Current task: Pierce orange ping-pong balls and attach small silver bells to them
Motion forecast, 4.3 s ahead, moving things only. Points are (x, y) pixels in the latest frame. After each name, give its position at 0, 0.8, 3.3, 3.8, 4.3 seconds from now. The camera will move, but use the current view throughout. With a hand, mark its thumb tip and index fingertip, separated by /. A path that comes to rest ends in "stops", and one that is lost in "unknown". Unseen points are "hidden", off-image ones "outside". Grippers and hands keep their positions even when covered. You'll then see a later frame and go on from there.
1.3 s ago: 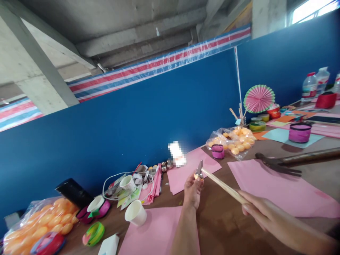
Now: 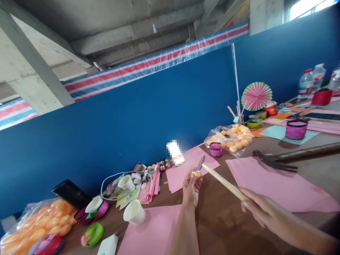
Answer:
small hammer with pale wooden handle: (232, 188) (232, 191) (247, 182) (239, 183) (231, 183)
right hand: (243, 201)/(240, 205) (242, 202)/(245, 213) unknown

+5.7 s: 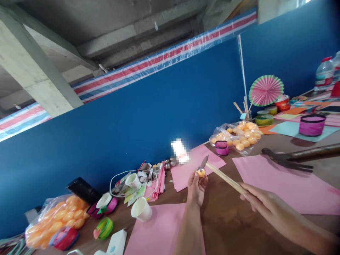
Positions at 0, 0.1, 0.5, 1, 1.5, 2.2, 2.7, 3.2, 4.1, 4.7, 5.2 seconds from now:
left hand: (197, 173)/(199, 170) (198, 173)/(200, 170) (198, 173)/(198, 168) (199, 174)/(199, 170) (198, 173)/(198, 169) (198, 174)/(200, 170) (201, 175)/(200, 169) (203, 175)/(200, 169) (206, 177)/(201, 168) (211, 180)/(207, 171) (206, 177)/(204, 171)

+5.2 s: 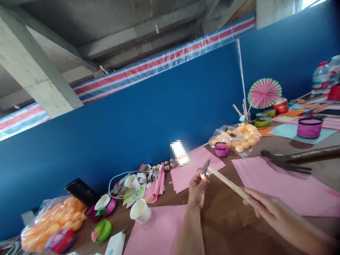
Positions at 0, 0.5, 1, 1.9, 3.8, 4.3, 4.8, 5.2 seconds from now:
small hammer with pale wooden handle: (236, 188) (235, 192) (235, 188) (236, 188) (260, 174) stops
orange ping-pong ball with silver bells: (205, 176) (202, 175) (201, 174) (203, 174) (201, 175) (196, 174) stops
left hand: (206, 179)/(204, 172) (204, 178)/(201, 171) (202, 177)/(200, 172) (200, 176)/(201, 172) (197, 175)/(200, 174) (192, 175)/(196, 173) stops
right hand: (252, 203)/(242, 191) (250, 203)/(240, 194) (249, 200)/(239, 190) (251, 201)/(240, 190) (219, 171)/(214, 167) (208, 167)/(203, 166) (207, 169)/(204, 171) (207, 171)/(204, 172)

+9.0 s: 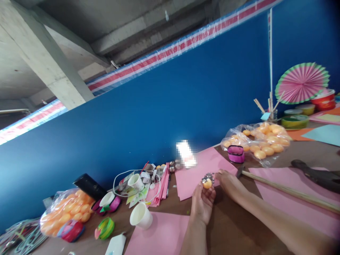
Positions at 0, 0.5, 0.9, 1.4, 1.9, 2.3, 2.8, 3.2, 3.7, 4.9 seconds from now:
left hand: (201, 183)/(206, 182) (200, 182)/(204, 181) (203, 183)/(203, 180) (203, 183)/(200, 176) (203, 183)/(200, 175) (203, 183)/(201, 175) (203, 183)/(200, 175) (202, 184)/(200, 175) (202, 183)/(200, 175) (204, 183)/(203, 175)
right hand: (221, 180)/(216, 180) (222, 178)/(218, 180) (212, 175)/(210, 176) (209, 179)/(210, 181) (209, 180)/(209, 183) (208, 180)/(209, 184) (209, 181)/(210, 186) (208, 180)/(210, 185) (208, 181)/(210, 186) (209, 181)/(208, 180)

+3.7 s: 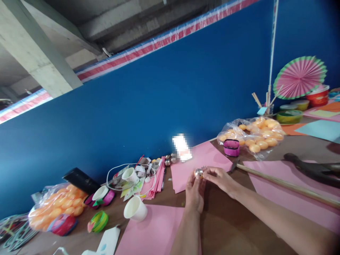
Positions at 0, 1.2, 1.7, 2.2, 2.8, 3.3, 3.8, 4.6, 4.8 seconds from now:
left hand: (198, 176)/(196, 168) (199, 176)/(198, 169) (203, 177)/(202, 169) (207, 178)/(206, 168) (202, 177)/(205, 173) stops
right hand: (204, 174)/(205, 178) (204, 174)/(203, 173) stops

